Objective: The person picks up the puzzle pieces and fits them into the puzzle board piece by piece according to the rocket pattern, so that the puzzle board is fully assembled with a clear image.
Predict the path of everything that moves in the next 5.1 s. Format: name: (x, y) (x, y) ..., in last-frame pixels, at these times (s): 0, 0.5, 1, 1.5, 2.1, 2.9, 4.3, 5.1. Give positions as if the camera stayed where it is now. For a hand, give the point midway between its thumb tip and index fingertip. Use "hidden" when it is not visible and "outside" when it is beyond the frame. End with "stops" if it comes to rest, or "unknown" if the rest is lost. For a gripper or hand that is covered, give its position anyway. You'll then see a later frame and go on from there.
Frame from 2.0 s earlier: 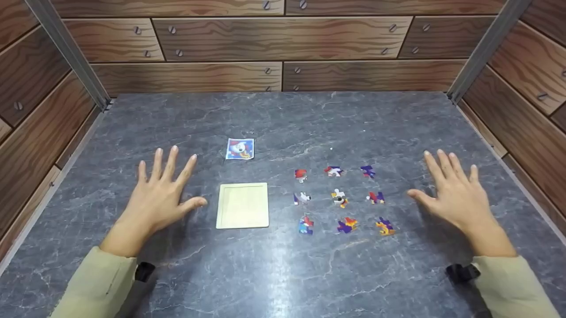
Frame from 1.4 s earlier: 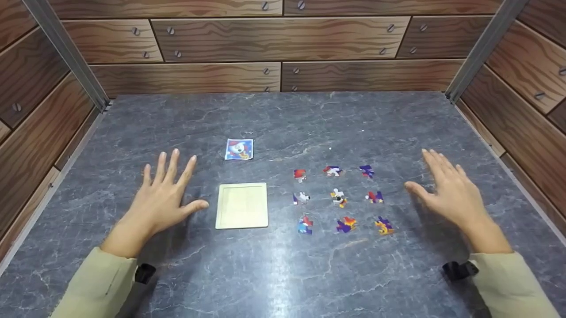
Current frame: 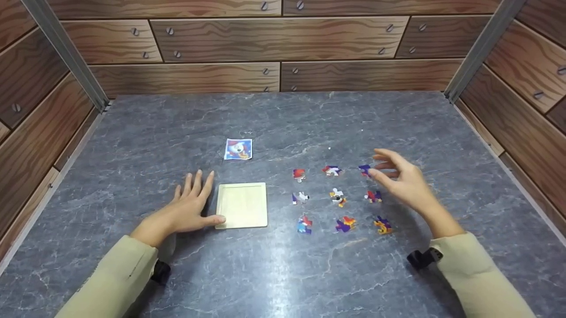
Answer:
red corner puzzle piece: (299, 175) (299, 175) (299, 175) (299, 175) (299, 175) (299, 176) (298, 172) (283, 173)
right hand: (376, 165) (356, 167) (335, 170) (322, 171) (312, 178) (309, 181) (309, 179) (295, 181)

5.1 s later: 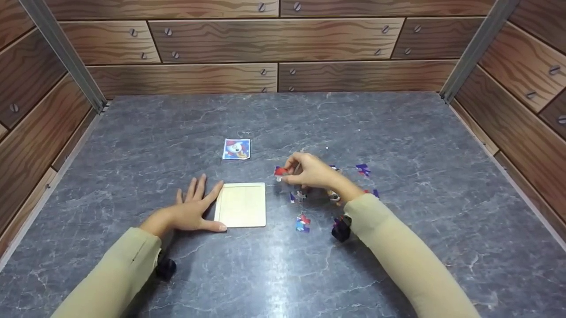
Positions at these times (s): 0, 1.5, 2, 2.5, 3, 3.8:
red corner puzzle piece: (281, 172) (235, 186) (232, 193) stops
right hand: (293, 180) (249, 192) (246, 197) (245, 198) (242, 194) (257, 184)

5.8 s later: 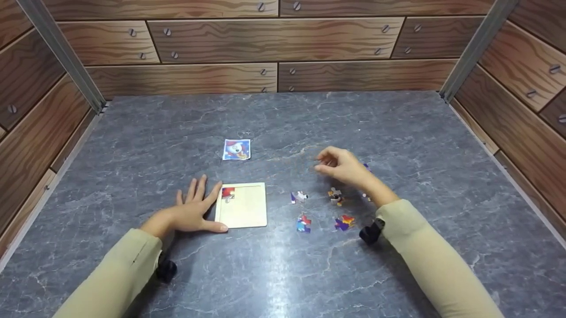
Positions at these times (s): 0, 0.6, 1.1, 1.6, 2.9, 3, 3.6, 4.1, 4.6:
red, white and purple puzzle piece: (329, 170) (329, 170) (329, 170) (330, 169) (329, 167) (328, 167) (324, 161) (313, 161) (296, 166)
right hand: (323, 169) (339, 168) (341, 173) (340, 174) (342, 175) (342, 174) (335, 170) (325, 170) (310, 174)

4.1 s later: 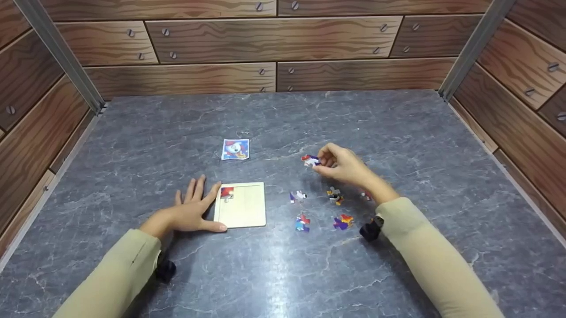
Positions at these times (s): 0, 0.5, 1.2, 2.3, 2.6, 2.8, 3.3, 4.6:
red, white and purple puzzle piece: (311, 161) (294, 165) (272, 172) (245, 184) (239, 189) stops
right hand: (324, 169) (308, 173) (286, 180) (260, 190) (254, 194) (254, 196) (253, 195) (246, 196)

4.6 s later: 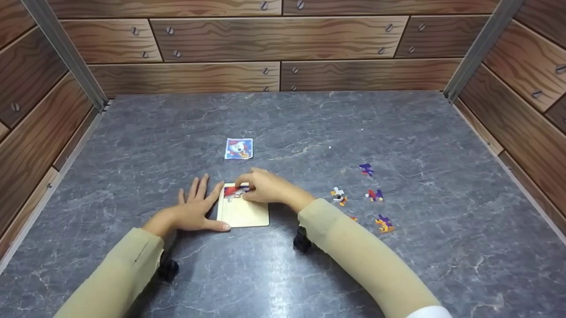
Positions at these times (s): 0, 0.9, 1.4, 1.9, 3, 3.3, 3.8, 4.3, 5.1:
right hand: (249, 196) (252, 190) (264, 188) (283, 183) (331, 173) (345, 173) (371, 169) (377, 171) (373, 177)

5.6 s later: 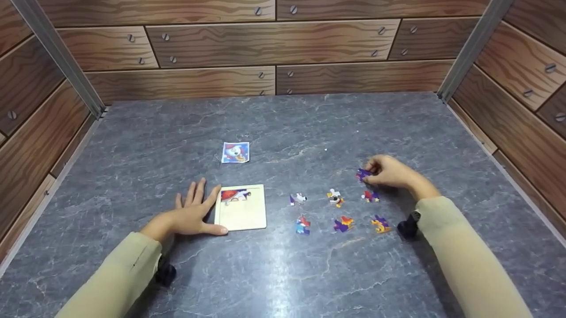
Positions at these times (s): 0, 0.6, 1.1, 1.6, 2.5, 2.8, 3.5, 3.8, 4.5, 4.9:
purple corner puzzle piece: (363, 175) (364, 172) (357, 168) (343, 170) (305, 182) (292, 186) (271, 191) (264, 194) (255, 196) (254, 194)
right hand: (371, 181) (373, 179) (366, 175) (352, 177) (317, 189) (304, 191) (283, 196) (277, 198) (267, 199) (266, 198)

